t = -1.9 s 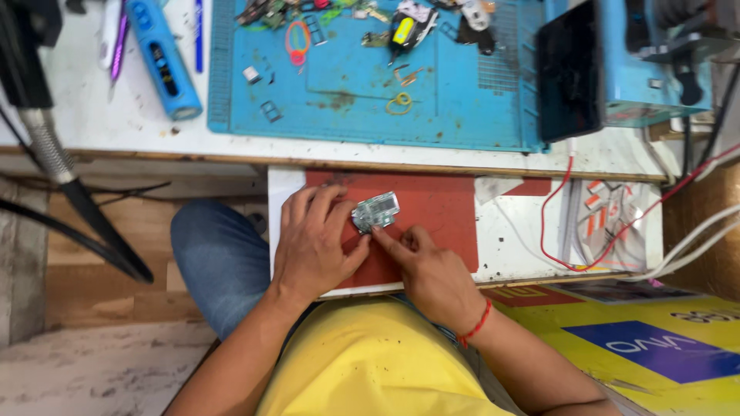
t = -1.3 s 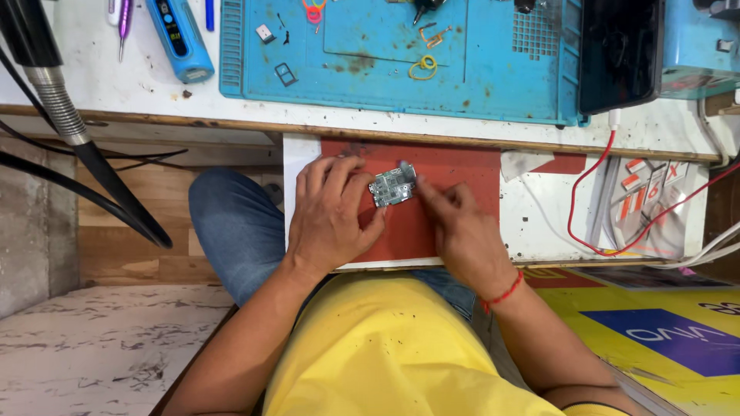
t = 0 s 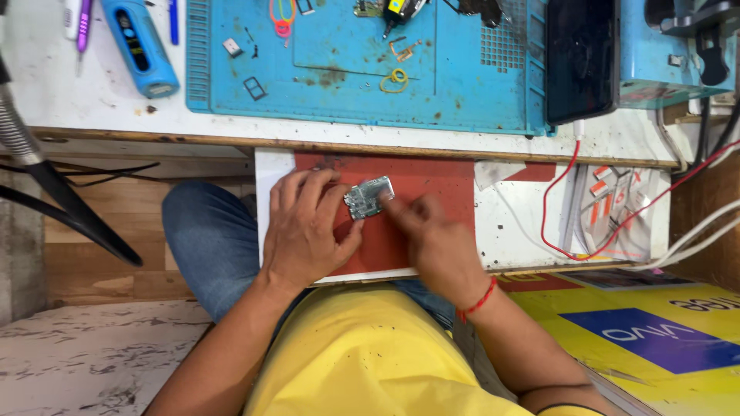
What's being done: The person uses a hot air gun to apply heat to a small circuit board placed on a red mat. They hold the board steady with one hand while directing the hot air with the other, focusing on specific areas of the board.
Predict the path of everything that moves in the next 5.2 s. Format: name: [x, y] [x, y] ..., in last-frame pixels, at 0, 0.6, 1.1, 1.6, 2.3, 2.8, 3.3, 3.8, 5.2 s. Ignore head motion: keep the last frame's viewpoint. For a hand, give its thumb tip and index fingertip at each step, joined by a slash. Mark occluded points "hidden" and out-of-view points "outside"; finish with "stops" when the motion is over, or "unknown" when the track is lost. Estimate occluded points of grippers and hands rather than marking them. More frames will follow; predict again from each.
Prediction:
small green circuit board: [369, 198] [368, 199] [368, 198] [368, 195] [367, 202] [367, 195] [372, 200] [370, 195] [357, 219]
black hot air gun with hose: [9, 121] [9, 121] [9, 121] [9, 121] [9, 121] [9, 121] [9, 121] [9, 121] [362, 257]
purple and teal toothbrush: [382, 198] [366, 211] [364, 210] [365, 196] [380, 189] [384, 188] [385, 196] [379, 199] [464, 210]
left hand: [357, 226]/[343, 188] [357, 227]/[342, 189] [356, 223]/[341, 189] [358, 225]/[341, 187] [357, 227]/[339, 194] [359, 222]/[343, 188] [361, 224]/[347, 189] [360, 224]/[347, 188] [326, 329]/[316, 329]
right hand: [419, 231]/[387, 196] [409, 237]/[372, 204] [405, 241]/[371, 210] [406, 236]/[377, 196] [408, 235]/[386, 198] [416, 230]/[390, 196] [412, 236]/[383, 199] [415, 234]/[391, 204] [377, 260]/[386, 232]

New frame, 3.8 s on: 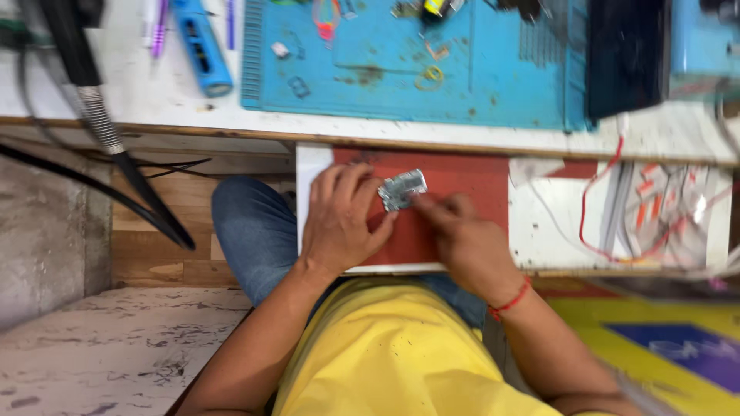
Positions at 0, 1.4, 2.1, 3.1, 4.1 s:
small green circuit board: [401, 190] [388, 211] [392, 193] [383, 198] [396, 206]
black hot air gun with hose: [72, 46] [400, 252] [273, 229] [283, 257] [288, 247]
purple and teal toothbrush: [409, 195] [493, 203] stops
left hand: [390, 218]/[379, 182] [354, 311]/[345, 306] [293, 230]/[295, 220] [309, 232]/[313, 218] [297, 223]/[304, 215]
right hand: [443, 231]/[421, 201] [405, 253]/[415, 226] [415, 206]/[408, 188] [414, 214]/[400, 179] [418, 214]/[404, 190]

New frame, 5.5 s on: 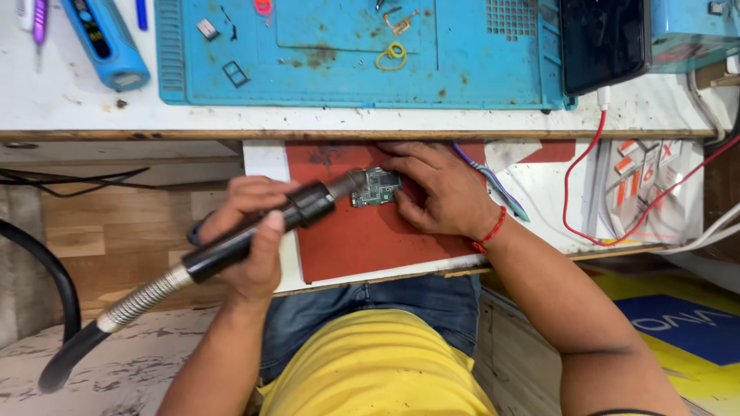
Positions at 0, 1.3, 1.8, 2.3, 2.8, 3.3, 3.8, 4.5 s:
black hot air gun with hose: [257, 233] [283, 246] [284, 255] [282, 256] [284, 246] [284, 243] [277, 238] [296, 253]
left hand: [288, 219]/[289, 205] [305, 228]/[304, 214] [303, 231]/[301, 218] [308, 230]/[302, 220] [320, 227]/[313, 212] [317, 230]/[309, 215] [315, 223]/[308, 216] [309, 231]/[306, 217]

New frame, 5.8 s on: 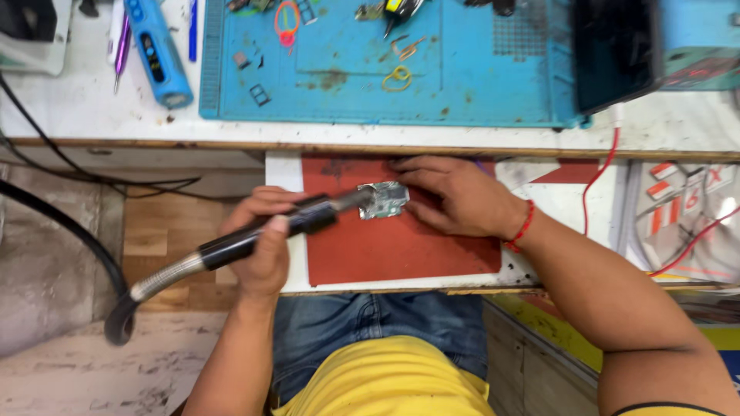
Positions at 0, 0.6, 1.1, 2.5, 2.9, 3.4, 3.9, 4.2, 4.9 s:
black hot air gun with hose: [268, 232] [265, 238] [268, 236] [262, 237] [283, 244] [270, 238] [278, 242] [287, 247] [297, 254]
left hand: [281, 223]/[284, 214] [284, 224]/[287, 214] [273, 224]/[279, 213] [282, 217]/[284, 208] [310, 226]/[305, 215] [295, 220]/[293, 212] [302, 229]/[301, 221] [308, 235]/[304, 224] [318, 240]/[311, 228]

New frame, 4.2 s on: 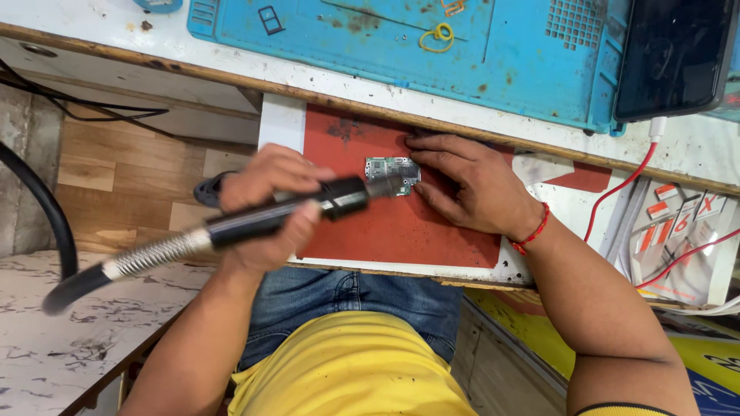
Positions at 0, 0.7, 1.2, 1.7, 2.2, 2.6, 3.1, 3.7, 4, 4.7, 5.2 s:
black hot air gun with hose: [283, 215] [294, 225] [292, 220] [264, 208] [273, 202] [287, 220] [287, 213] [285, 219] [267, 205] [279, 220] [275, 208]
left hand: [312, 205]/[306, 190] [323, 212]/[313, 196] [313, 211]/[306, 195] [294, 192]/[292, 180] [304, 190]/[299, 181] [316, 209]/[310, 195] [316, 196]/[307, 182] [318, 211]/[310, 197] [303, 186]/[293, 176] [318, 209]/[308, 196] [310, 189]/[301, 176]

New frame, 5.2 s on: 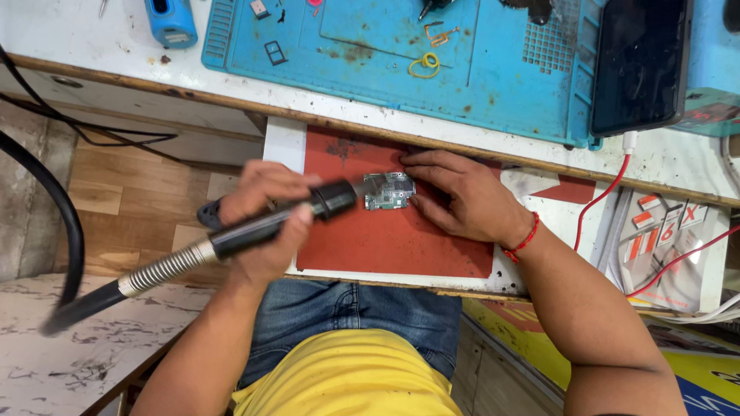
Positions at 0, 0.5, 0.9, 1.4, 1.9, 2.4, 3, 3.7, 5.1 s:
black hot air gun with hose: [281, 222] [289, 225] [285, 228] [290, 233] [280, 216] [266, 208] [288, 224] [292, 229] [283, 223]
left hand: [313, 204]/[305, 193] [322, 215]/[315, 201] [317, 220]/[311, 208] [320, 234]/[315, 216] [310, 202]/[305, 194] [298, 190]/[292, 182] [312, 210]/[308, 198] [321, 233]/[316, 215] [314, 208]/[306, 195]

